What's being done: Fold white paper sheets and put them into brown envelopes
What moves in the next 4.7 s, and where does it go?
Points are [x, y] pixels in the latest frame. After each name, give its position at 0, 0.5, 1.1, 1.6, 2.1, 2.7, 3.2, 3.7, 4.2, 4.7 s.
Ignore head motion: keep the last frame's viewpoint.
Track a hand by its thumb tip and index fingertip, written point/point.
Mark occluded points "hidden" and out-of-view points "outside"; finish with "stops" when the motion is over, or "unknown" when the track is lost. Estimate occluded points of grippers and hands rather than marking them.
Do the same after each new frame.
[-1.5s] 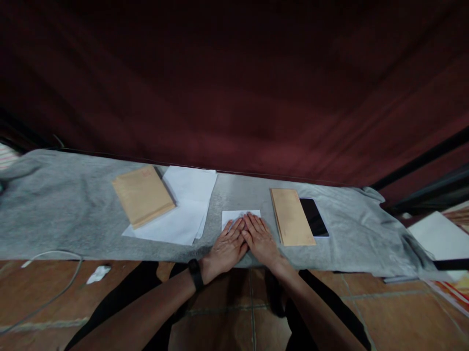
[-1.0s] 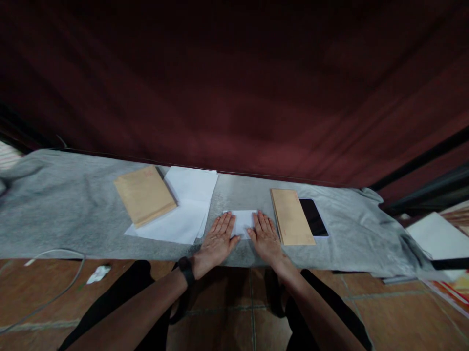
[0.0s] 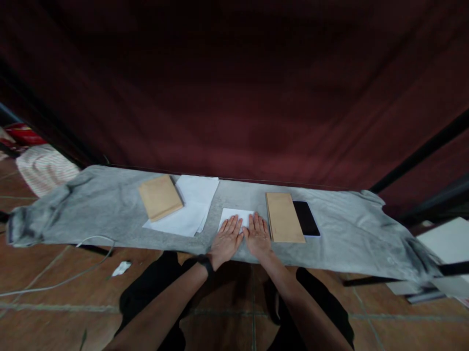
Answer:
left hand: [241, 235]/[241, 222] [237, 237]/[237, 220] [238, 238]/[240, 222] [239, 244]/[242, 229] [239, 246]/[240, 229] [231, 234]/[229, 218] [237, 228]/[239, 215] [236, 230]/[230, 214] [236, 231]/[231, 214] [236, 231]/[238, 218]
right hand: [245, 229]/[251, 217] [242, 238]/[244, 225] [244, 233]/[244, 223] [243, 236]/[244, 223] [241, 235]/[241, 223] [246, 238]/[251, 223] [241, 227]/[243, 216] [245, 226]/[250, 214] [239, 235]/[243, 221] [246, 236]/[250, 223]

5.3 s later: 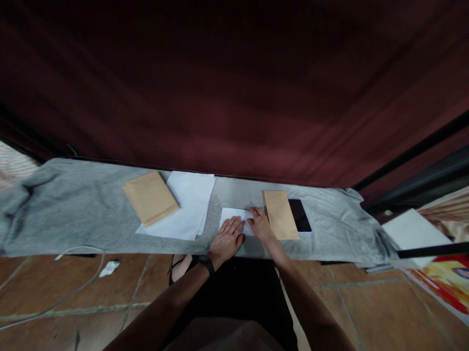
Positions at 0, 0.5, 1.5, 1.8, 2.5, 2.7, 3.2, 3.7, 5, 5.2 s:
left hand: [242, 236]/[246, 223] [237, 227]/[241, 211] [244, 249]/[243, 230] [242, 247]/[243, 230] [235, 229]/[235, 214] [236, 229]/[233, 213] [228, 230]/[235, 227] [241, 240]/[244, 225] [242, 235]/[242, 220] [243, 231]/[242, 218]
right hand: [251, 217]/[249, 209] [254, 219]/[250, 217] [245, 236]/[244, 222] [246, 236]/[244, 221] [252, 223]/[248, 214] [253, 219]/[247, 214] [256, 230]/[248, 228] [247, 238]/[247, 224] [246, 234]/[252, 220] [247, 233]/[252, 220]

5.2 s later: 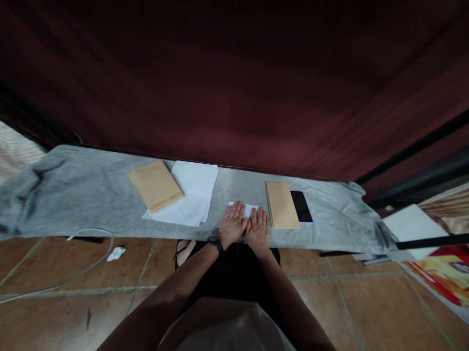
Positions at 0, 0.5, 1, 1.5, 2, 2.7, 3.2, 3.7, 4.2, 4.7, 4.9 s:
brown envelope: [156, 185] [156, 185] [156, 185] [156, 185] [156, 185] [156, 185] [156, 183] [143, 191] [201, 212] [210, 217] [216, 218]
left hand: [245, 220]/[244, 207] [239, 218]/[235, 204] [241, 220]/[237, 205] [241, 219]/[237, 205] [240, 219]/[237, 205] [226, 215]/[223, 199] [164, 188]/[145, 185] [139, 205]/[128, 207] [212, 229]/[201, 232] [227, 241]/[224, 248] [227, 241]/[228, 220]
right hand: [249, 222]/[254, 210] [249, 222]/[254, 210] [248, 233]/[256, 219] [248, 217]/[250, 206] [251, 212]/[248, 204] [253, 215]/[250, 215] [252, 217]/[251, 217] [257, 217]/[258, 210] [224, 217]/[222, 215] [237, 223]/[234, 222] [244, 224]/[239, 219]

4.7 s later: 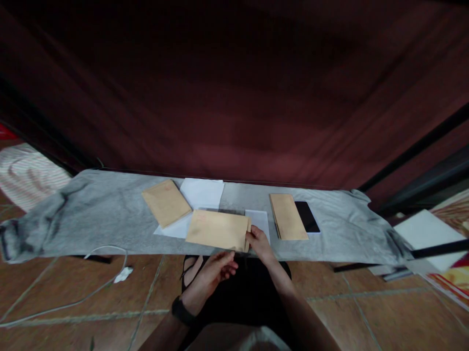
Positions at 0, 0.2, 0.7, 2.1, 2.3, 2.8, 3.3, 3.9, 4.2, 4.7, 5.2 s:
folded white paper sheet: [257, 222] [257, 222] [257, 222] [257, 226] [258, 226] [270, 216] [263, 222] [267, 222] [265, 226] [271, 225] hidden
brown envelope: [218, 230] [224, 231] [228, 239] [215, 247] [215, 247] [217, 246] [217, 247] [224, 240] [230, 239] [235, 236] [249, 215]
left hand: [236, 253]/[234, 260] [236, 253]/[236, 231] [235, 255]/[247, 227] [229, 258]/[225, 224] [228, 257]/[225, 224] [229, 256]/[226, 225] [230, 255]/[227, 225] [234, 250]/[233, 221] [239, 250]/[239, 221] [242, 247]/[246, 220] [236, 231]/[222, 214]
right hand: [245, 234]/[242, 234] [251, 236]/[246, 231] [258, 239]/[255, 236] [257, 225]/[264, 218] [261, 224]/[264, 222] [270, 224]/[271, 221] [263, 232]/[264, 229] [275, 224]/[272, 225] [263, 233]/[262, 233] [261, 234]/[264, 225] [270, 225]/[267, 226]

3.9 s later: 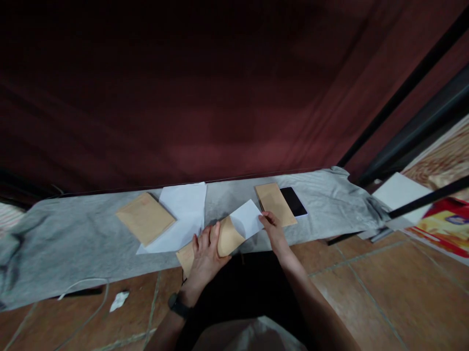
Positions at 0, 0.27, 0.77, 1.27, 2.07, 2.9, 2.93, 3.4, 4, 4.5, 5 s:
brown envelope: [210, 246] [216, 243] [219, 239] [230, 215] [229, 210] [237, 209] [237, 210] [233, 213] [230, 213] [233, 209] [231, 214]
left hand: [224, 253]/[217, 224] [229, 252]/[223, 223] [232, 248]/[230, 220] [221, 234]/[204, 220] [238, 228]/[236, 224] [242, 232]/[229, 217] [242, 232]/[229, 218] [234, 237]/[222, 219] [226, 223]/[224, 224] [226, 225]/[225, 224] [224, 225]/[219, 216]
right hand: [259, 217]/[258, 219] [250, 229]/[249, 229] [248, 230]/[250, 221] [254, 220]/[253, 222] [251, 225]/[250, 223] [246, 226]/[247, 227] [246, 227]/[247, 228] [255, 228]/[253, 220] [250, 229]/[244, 220] [250, 228]/[245, 216] [246, 232]/[240, 223]

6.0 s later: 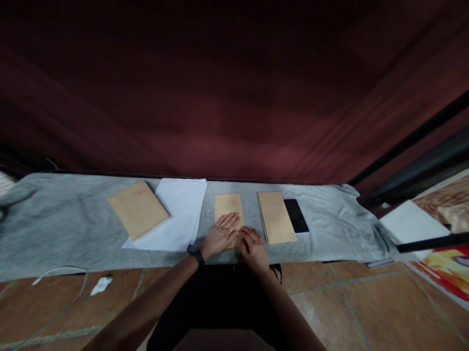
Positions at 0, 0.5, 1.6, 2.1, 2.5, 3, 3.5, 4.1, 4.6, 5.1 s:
brown envelope: [229, 219] [229, 220] [229, 220] [229, 219] [242, 209] [232, 219] stops
left hand: [237, 231]/[242, 220] [224, 247]/[232, 238] [220, 262]/[225, 248] [224, 243]/[218, 227] [229, 235]/[227, 224] [220, 243]/[220, 229] [243, 222]/[245, 211] [243, 217]/[248, 208] [239, 261]/[243, 238] [237, 270]/[243, 248]
right hand: [243, 242]/[238, 232] [242, 241]/[238, 235] [231, 262]/[230, 245] [230, 251]/[229, 238] [248, 232]/[243, 230] [241, 252]/[237, 242] [235, 258]/[235, 240] [235, 258]/[234, 240] [250, 246]/[240, 239] [231, 224]/[227, 215]

